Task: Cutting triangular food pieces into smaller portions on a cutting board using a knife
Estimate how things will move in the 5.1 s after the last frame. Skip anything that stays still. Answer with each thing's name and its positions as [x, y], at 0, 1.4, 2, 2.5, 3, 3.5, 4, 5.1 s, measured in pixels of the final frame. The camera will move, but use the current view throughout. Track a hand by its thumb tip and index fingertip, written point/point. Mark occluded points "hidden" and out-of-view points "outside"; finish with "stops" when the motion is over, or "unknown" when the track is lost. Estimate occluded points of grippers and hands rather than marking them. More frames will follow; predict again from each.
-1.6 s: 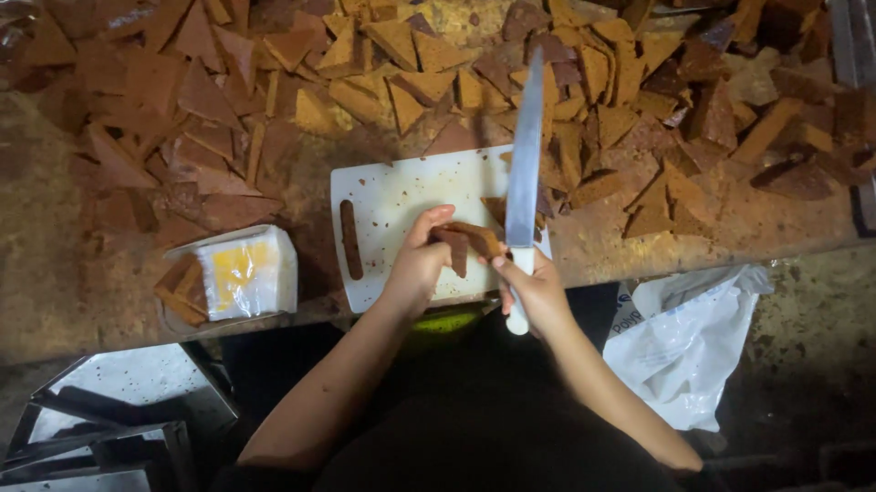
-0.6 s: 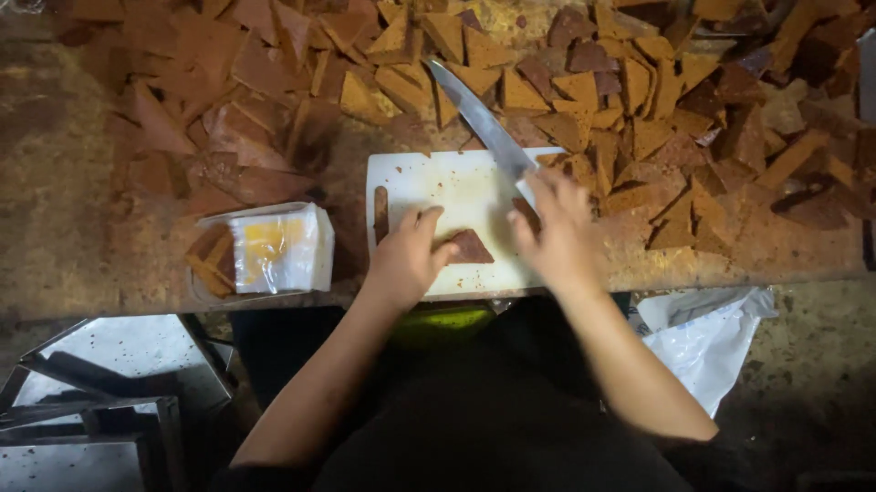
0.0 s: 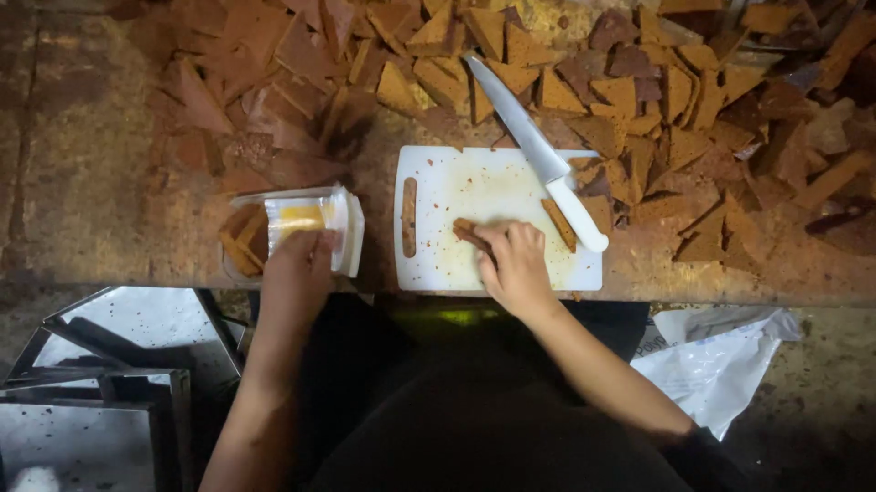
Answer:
brown triangular cake slice: [474, 236] [486, 247] [486, 247] [486, 247] [486, 247] [486, 247] [484, 248] [482, 292]
clear wrapper with yellow print: [301, 223] [304, 228] [305, 229] [306, 229] [303, 229] [304, 227] [302, 229] [435, 251]
left hand: [330, 240]/[321, 241] [287, 235]/[275, 239] [302, 238]/[297, 231] [305, 237]/[301, 231] [299, 239]/[296, 232] [312, 231]/[315, 229] [319, 242]/[310, 237] [463, 313]/[488, 271]
right hand: [480, 260]/[474, 238] [591, 255]/[553, 219] [613, 233]/[567, 230] [590, 278]/[548, 237] [603, 282]/[664, 247] [634, 331]/[658, 317] [480, 275]/[479, 242] [476, 305]/[479, 279]

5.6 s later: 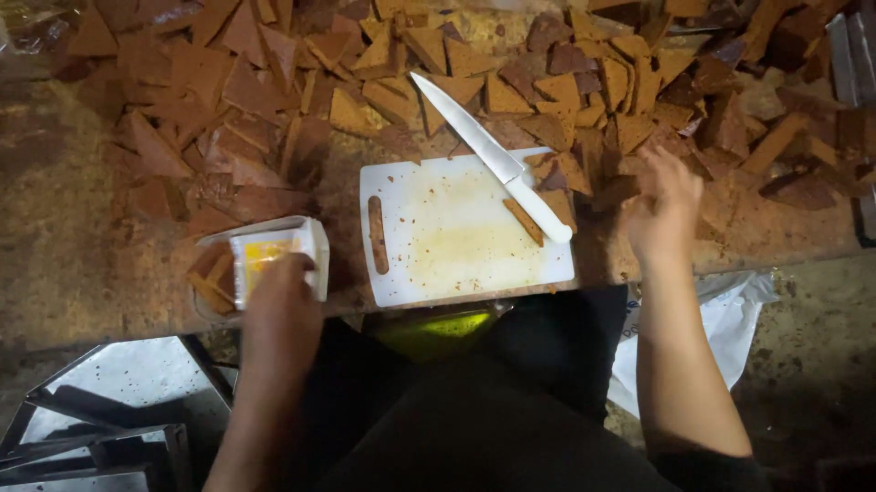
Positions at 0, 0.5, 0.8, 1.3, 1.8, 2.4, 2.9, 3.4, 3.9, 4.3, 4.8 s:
clear wrapper with yellow print: [271, 260] [272, 256] [328, 281] [438, 268] hidden hidden hidden hidden hidden hidden hidden
brown triangular cake slice: [635, 169] [627, 195] [513, 239] [462, 284] hidden hidden hidden hidden hidden hidden hidden
thick brown cake triangle: hidden hidden hidden hidden [746, 112] [547, 202] [435, 285] [427, 257] stops
left hand: [314, 281]/[310, 269] [293, 279]/[296, 266] [324, 288]/[337, 248] [423, 308]/[442, 285] [298, 279]/[306, 282] [306, 266]/[295, 265] [441, 270]/[426, 242] [428, 268]/[409, 238] stops
right hand: [644, 196]/[642, 156] [626, 196]/[642, 187] [526, 254]/[533, 218] [468, 281]/[474, 286] [720, 144]/[759, 119] [551, 212]/[572, 202] [439, 301]/[444, 256] [513, 229]/[515, 188] [504, 223]/[512, 194] [500, 225]/[508, 196] [496, 224]/[497, 208]

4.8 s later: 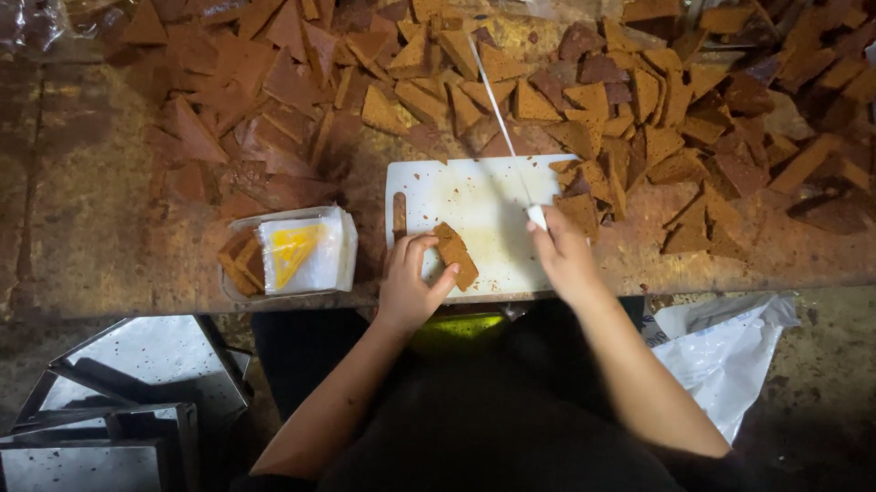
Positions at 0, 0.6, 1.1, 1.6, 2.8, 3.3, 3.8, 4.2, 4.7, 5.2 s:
white-handled knife: [512, 150] [447, 219] [490, 292] [608, 241] [834, 30] [621, 157] [557, 201] [496, 229] [471, 217] [498, 283]
thick brown cake triangle: [454, 256] [453, 255] [455, 257] [462, 192] hidden hidden hidden hidden hidden hidden
thick brown cake triangle: hidden hidden hidden hidden hidden [549, 217] [468, 255] [477, 251] [473, 246] [472, 244]
left hand: [456, 268]/[437, 243] [460, 268]/[443, 244] [446, 270]/[448, 243] [456, 192]/[441, 166] [477, 270]/[466, 230] [442, 292]/[441, 266] [485, 273]/[478, 248] [477, 263]/[466, 243] stops
right hand: [526, 229]/[528, 214] [486, 297]/[472, 254] [531, 362]/[517, 318] [628, 307]/[620, 266] [770, 99]/[783, 97] [573, 232]/[578, 224] [540, 260]/[540, 252] [517, 291]/[518, 271] [503, 296]/[494, 251] [541, 368]/[528, 323]

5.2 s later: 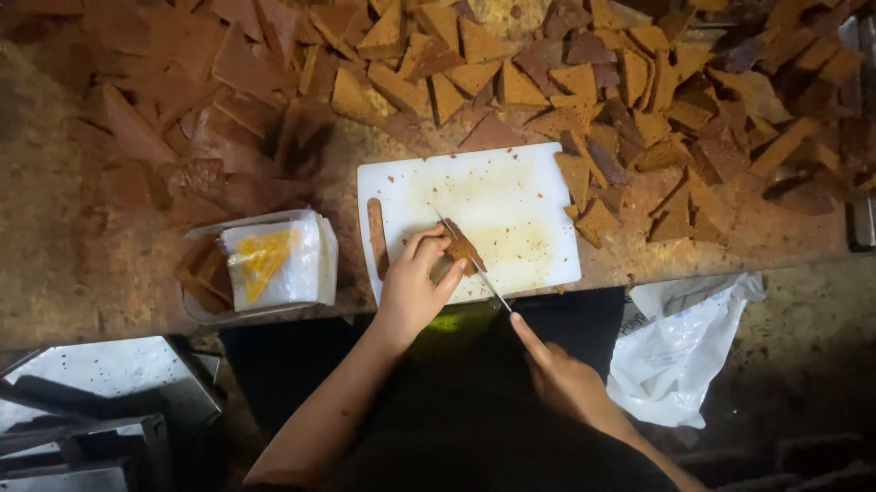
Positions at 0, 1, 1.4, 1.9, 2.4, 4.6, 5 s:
white-handled knife: [487, 283] [552, 206] [552, 206] [529, 204] [493, 214] [544, 227] [519, 194]
thick brown cake triangle: hidden hidden [767, 171] [468, 242] [481, 251] hidden hidden
left hand: [464, 264]/[451, 249] [442, 229]/[402, 175] [446, 255]/[445, 217] [482, 260]/[474, 224] [486, 266]/[471, 239] unknown
right hand: [532, 366]/[518, 321] [694, 163]/[722, 136] [748, 169]/[752, 162] [548, 241]/[557, 213] [519, 287]/[523, 281] [560, 275]/[566, 271] [567, 250]/[572, 217]

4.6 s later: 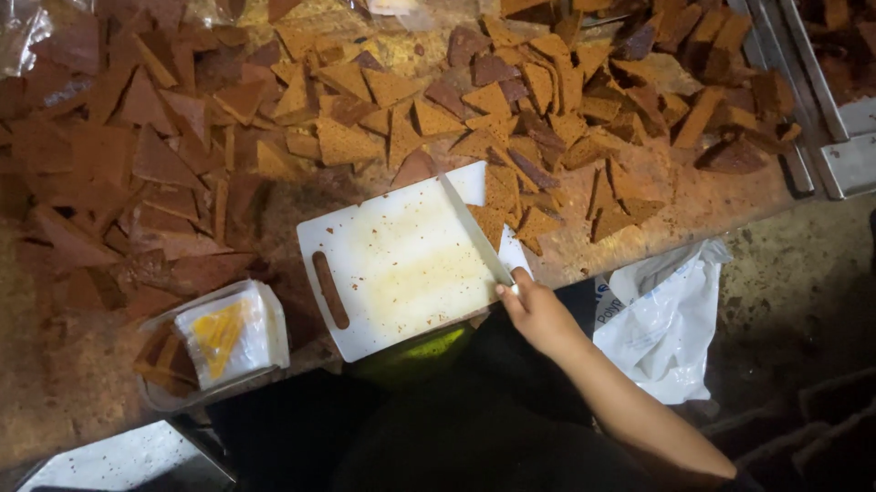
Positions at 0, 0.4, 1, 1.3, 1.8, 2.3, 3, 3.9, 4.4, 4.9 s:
white-handled knife: [482, 246] [444, 223] [457, 232] [457, 232] [454, 225] [402, 285] [431, 312] [680, 64] [511, 211] [415, 255]
dark-crusted cake triangle: [732, 157] [732, 157] [720, 123] [562, 270] [419, 313] [410, 312] [420, 313] hidden hidden hidden
thick brown cake triangle: hidden hidden hidden hidden hidden hidden hidden hidden [481, 273] [421, 286]
right hand: [501, 291]/[510, 284] [493, 269]/[493, 236] [700, 131]/[727, 112] [582, 278]/[577, 241] [490, 293]/[481, 251] [451, 344]/[436, 298] [483, 369]/[461, 330] [652, 139]/[669, 129] [520, 272]/[518, 280] [442, 307]/[458, 296]

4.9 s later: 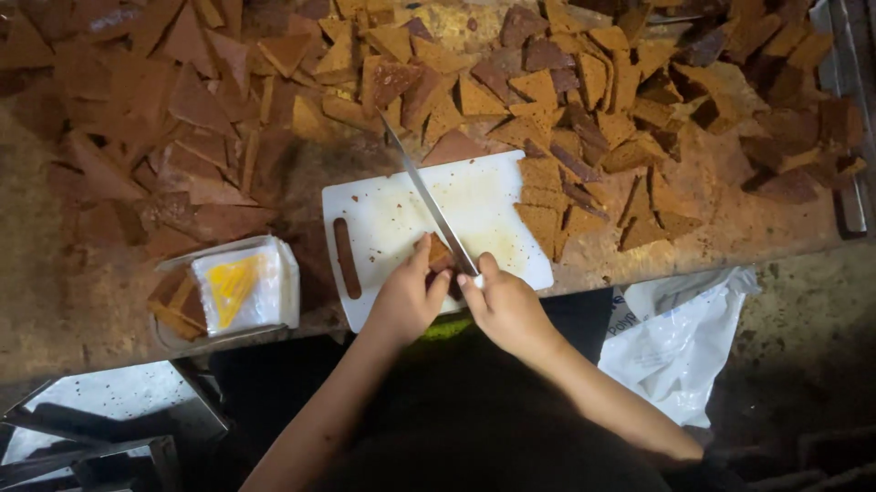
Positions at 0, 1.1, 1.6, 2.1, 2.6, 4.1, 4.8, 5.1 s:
white-handled knife: [441, 223] [498, 281] [508, 200] [508, 200] [500, 200] [542, 284] [453, 241] [453, 241]
thick brown cake triangle: [441, 257] [416, 207] hidden hidden hidden hidden hidden hidden
thick brown cake triangle: hidden hidden hidden [558, 195] [436, 265] [483, 196] hidden hidden
golden-brown cake pieces: hidden hidden hidden hidden hidden hidden [727, 76] [700, 81]
left hand: [443, 274]/[424, 236] [406, 210]/[409, 208] [414, 159]/[366, 116] [489, 246]/[492, 197] [437, 292]/[426, 242] [479, 232]/[484, 230] [428, 216]/[425, 206] [399, 255]/[400, 235]
right hand: [460, 281]/[477, 273] [524, 341]/[538, 337] [659, 161]/[661, 142] [570, 206]/[577, 183] [538, 260]/[538, 224] [580, 347]/[588, 334] [640, 112]/[678, 83] [695, 88]/[714, 72]

